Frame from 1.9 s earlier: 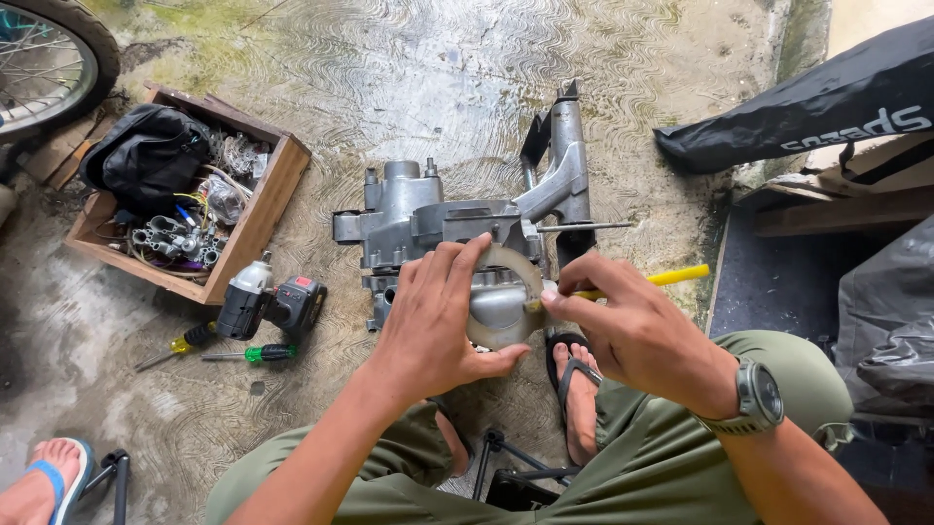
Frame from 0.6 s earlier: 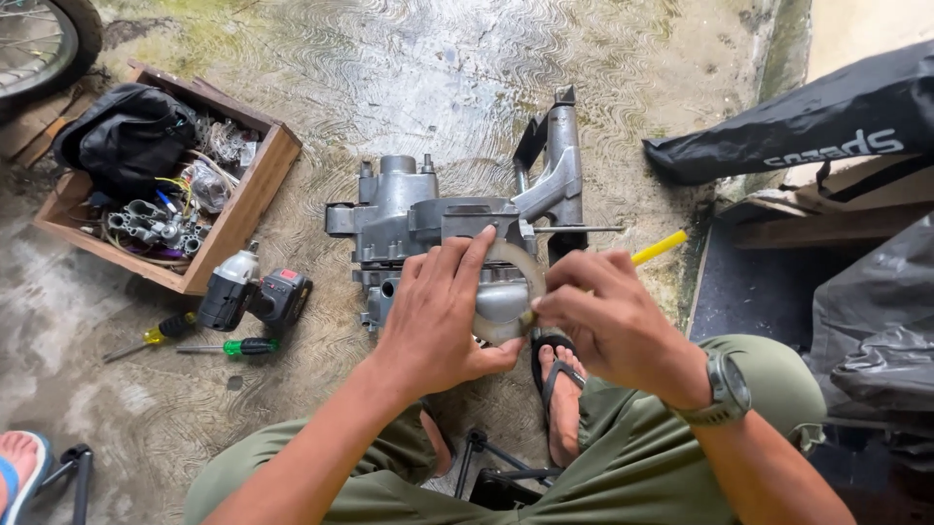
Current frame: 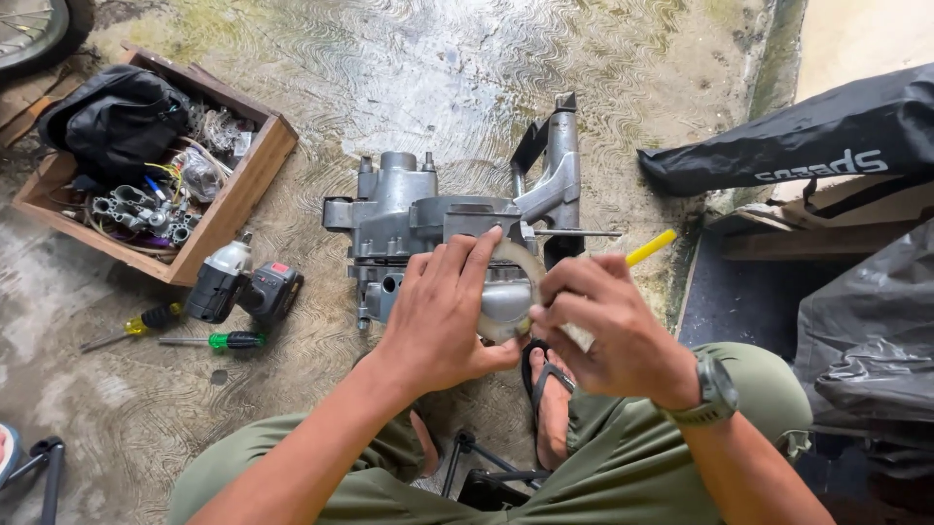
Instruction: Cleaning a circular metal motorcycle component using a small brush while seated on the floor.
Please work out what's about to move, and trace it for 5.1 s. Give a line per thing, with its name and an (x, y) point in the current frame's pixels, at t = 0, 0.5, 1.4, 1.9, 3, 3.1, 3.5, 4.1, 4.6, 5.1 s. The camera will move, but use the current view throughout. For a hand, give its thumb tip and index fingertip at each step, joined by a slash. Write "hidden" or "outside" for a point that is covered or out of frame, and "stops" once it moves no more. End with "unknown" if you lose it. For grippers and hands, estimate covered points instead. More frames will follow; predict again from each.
right hand: (538, 330)/(541, 334) (533, 327)/(538, 333) (545, 314)/(554, 322) (544, 313)/(554, 324) (530, 325)/(539, 334) (546, 301)/(557, 311) (528, 321)/(535, 332) (526, 323)/(533, 331) (535, 318)/(546, 328) (544, 305)/(554, 317)

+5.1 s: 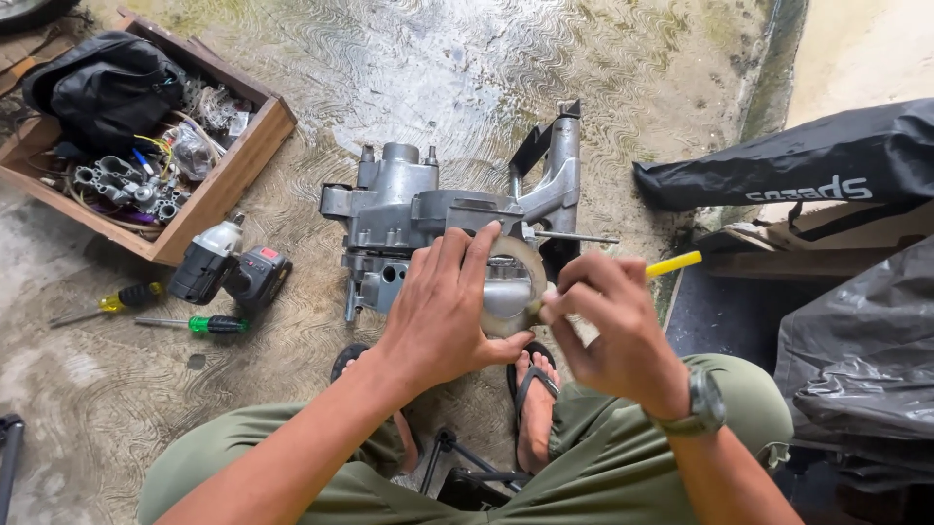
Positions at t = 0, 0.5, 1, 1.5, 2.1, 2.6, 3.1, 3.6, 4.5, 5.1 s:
small yellow-handled brush: (613, 283) (620, 278) (618, 280) (609, 289) (631, 270) (617, 289) (626, 288) (630, 280) (620, 288) (629, 283)
left hand: (519, 337)/(496, 221) (523, 336)/(498, 222) (524, 335)/(498, 222) (524, 338)/(498, 221) (527, 337)/(498, 221) (527, 339)/(505, 218) (523, 336)/(509, 217) (527, 338)/(521, 211) stops
right hand: (543, 305)/(553, 317) (550, 297)/(562, 307) (548, 303)/(557, 312) (542, 314)/(551, 325) (560, 289)/(564, 301) (550, 315)/(556, 326) (555, 316)/(563, 320) (564, 303)/(568, 309) (548, 316)/(557, 324) (558, 299)/(566, 310)

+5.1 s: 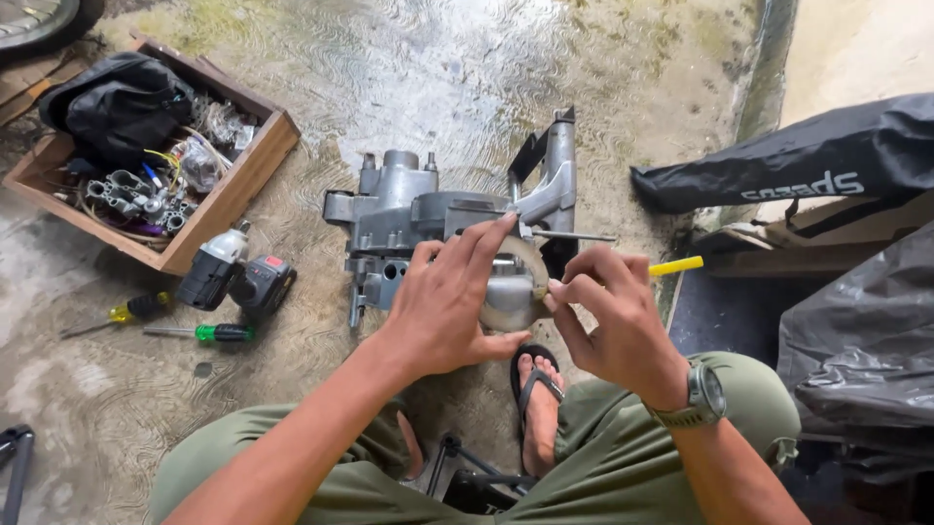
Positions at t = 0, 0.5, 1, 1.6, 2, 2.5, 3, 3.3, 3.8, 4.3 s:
small yellow-handled brush: (619, 277) (620, 274) (620, 275) (601, 295) (632, 277) (630, 278) (616, 289) (611, 291) (608, 289) (608, 284)
right hand: (551, 295)/(559, 304) (552, 292)/(560, 300) (553, 298)/(559, 306) (540, 327)/(542, 332) (568, 308)/(563, 299) (562, 304)/(558, 303) (550, 315)/(555, 327) (548, 317)/(553, 324) (544, 313)/(548, 324) (534, 313)/(536, 317)

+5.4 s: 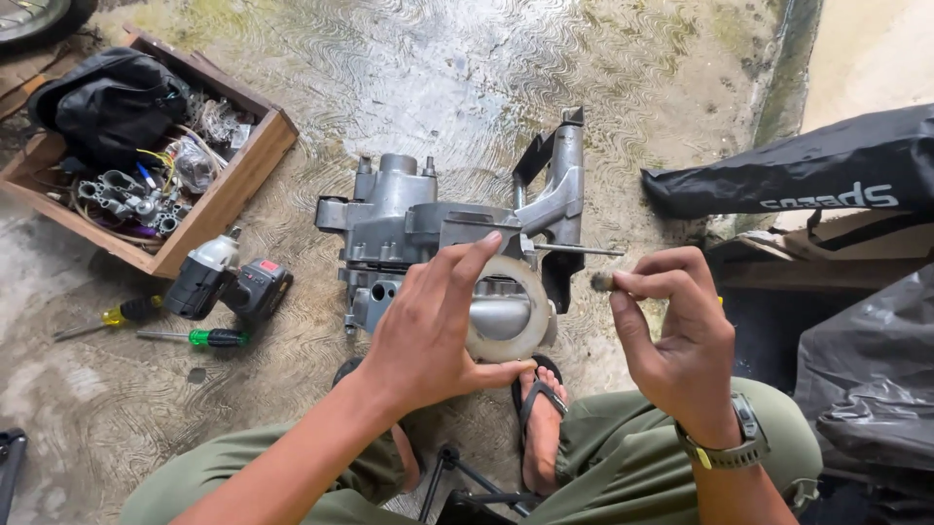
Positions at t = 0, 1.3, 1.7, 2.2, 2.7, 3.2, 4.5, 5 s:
small yellow-handled brush: (649, 290) (612, 306) (607, 315) (610, 314) (623, 305) (624, 304) (606, 315) (599, 319)
left hand: (527, 360)/(493, 235) (524, 357)/(497, 231) (517, 358)/(500, 230) (525, 360)/(499, 230) (507, 355)/(505, 239) (511, 354)/(508, 240) (514, 352)/(503, 238) (519, 342)/(502, 240)
right hand: (616, 305)/(618, 291) (556, 332)/(537, 327) (548, 338)/(530, 338) (556, 336)/(536, 332) (559, 328)/(555, 327) (568, 335)/(555, 329) (552, 342)/(532, 335) (539, 345)/(521, 341)

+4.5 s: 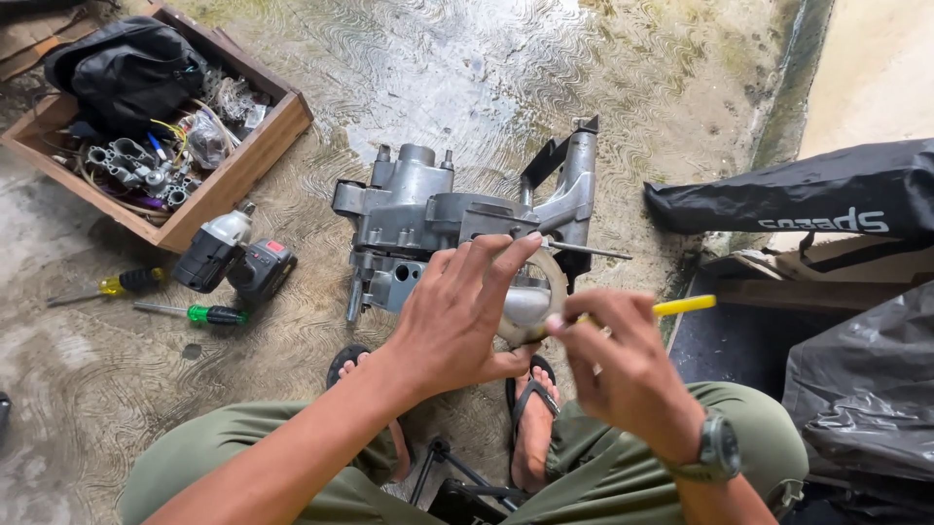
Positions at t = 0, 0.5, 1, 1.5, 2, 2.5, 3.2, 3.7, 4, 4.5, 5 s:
right hand: (566, 338)/(549, 329) (555, 340)/(539, 334) (553, 340)/(541, 336) (561, 332)/(543, 331) (567, 332)/(558, 326) (587, 331)/(564, 323) (553, 334)/(536, 335) (551, 341)/(534, 336) (565, 341)/(546, 331) (568, 332)/(547, 325) (576, 331)/(564, 325)

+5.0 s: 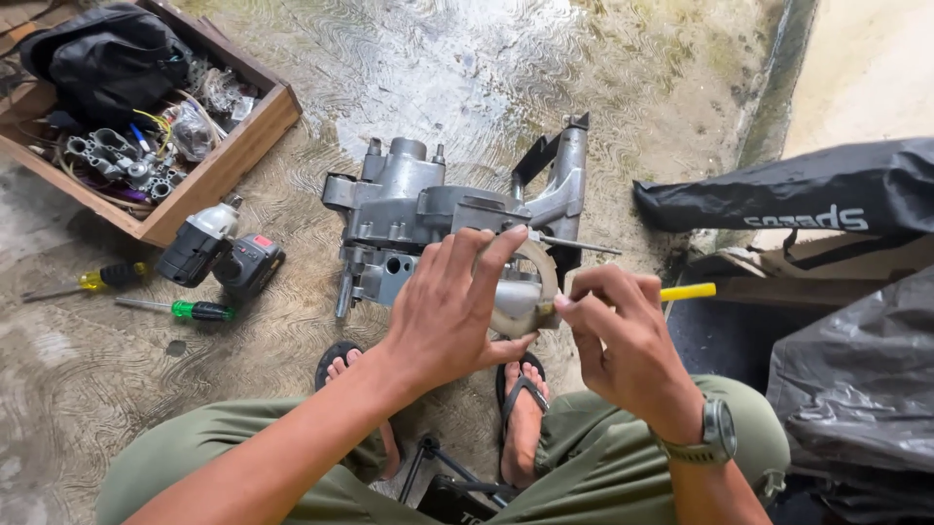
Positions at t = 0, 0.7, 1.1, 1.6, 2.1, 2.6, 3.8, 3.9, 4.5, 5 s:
small yellow-handled brush: (626, 299) (651, 281) (635, 293) (639, 301) (642, 301) (650, 303) (628, 313) (645, 300) (636, 307) (638, 297)
left hand: (527, 332)/(516, 227) (551, 331)/(509, 223) (541, 345)/(509, 208) (533, 345)/(513, 207) (536, 348)/(528, 213) (519, 335)/(534, 219) (518, 333)/(526, 222) stops
right hand: (571, 322)/(559, 316) (600, 298)/(595, 288) (577, 318)/(564, 308) (573, 322)/(567, 315) (581, 320)/(570, 309) (587, 317)/(580, 314) (567, 336)/(557, 341) (583, 322)/(578, 322) (577, 339)/(564, 332) (575, 320)/(560, 316)

